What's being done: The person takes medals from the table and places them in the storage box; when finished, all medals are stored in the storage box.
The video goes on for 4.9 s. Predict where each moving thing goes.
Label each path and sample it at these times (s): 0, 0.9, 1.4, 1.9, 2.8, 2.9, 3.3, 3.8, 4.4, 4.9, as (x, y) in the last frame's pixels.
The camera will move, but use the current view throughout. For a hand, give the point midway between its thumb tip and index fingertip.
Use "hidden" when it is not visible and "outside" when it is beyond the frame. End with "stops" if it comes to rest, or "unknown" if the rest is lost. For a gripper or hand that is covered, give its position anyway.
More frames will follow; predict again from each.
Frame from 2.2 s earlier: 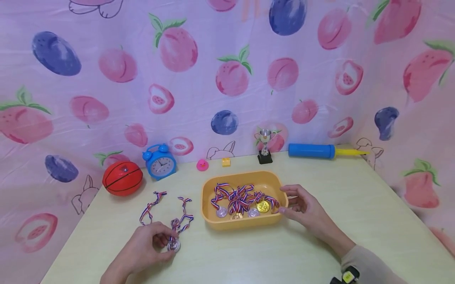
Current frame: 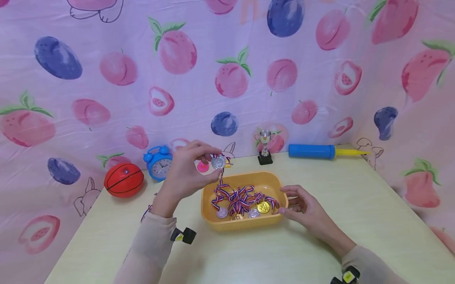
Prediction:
silver medal with striped ribbon: (218, 163) (238, 203) stops
silver medal with striped ribbon: (147, 211) (147, 211) (147, 211) (147, 211) (147, 211) (147, 211) (147, 211) (156, 232) (155, 237) (152, 240)
left hand: (222, 162) (240, 181) (223, 186) (189, 198) (157, 236) (156, 242) (155, 255) (158, 255) (163, 252) (162, 250)

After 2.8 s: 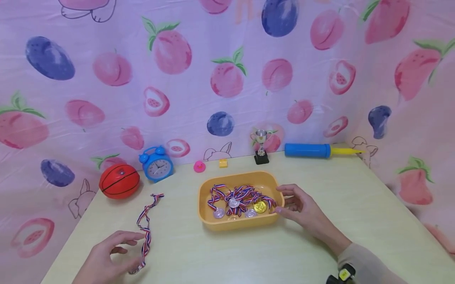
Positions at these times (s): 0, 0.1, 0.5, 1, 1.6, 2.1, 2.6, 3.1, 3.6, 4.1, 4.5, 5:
silver medal with striped ribbon: (147, 233) (147, 233) (147, 233) (148, 234) (147, 240) (145, 242) (147, 223) (160, 203) (170, 185) (185, 169) (201, 157) (229, 154)
left hand: (153, 237) (152, 243) (151, 257) (155, 256) (159, 253) (158, 251) (161, 215) (172, 195) (178, 178) (192, 165) (207, 153) (232, 152)

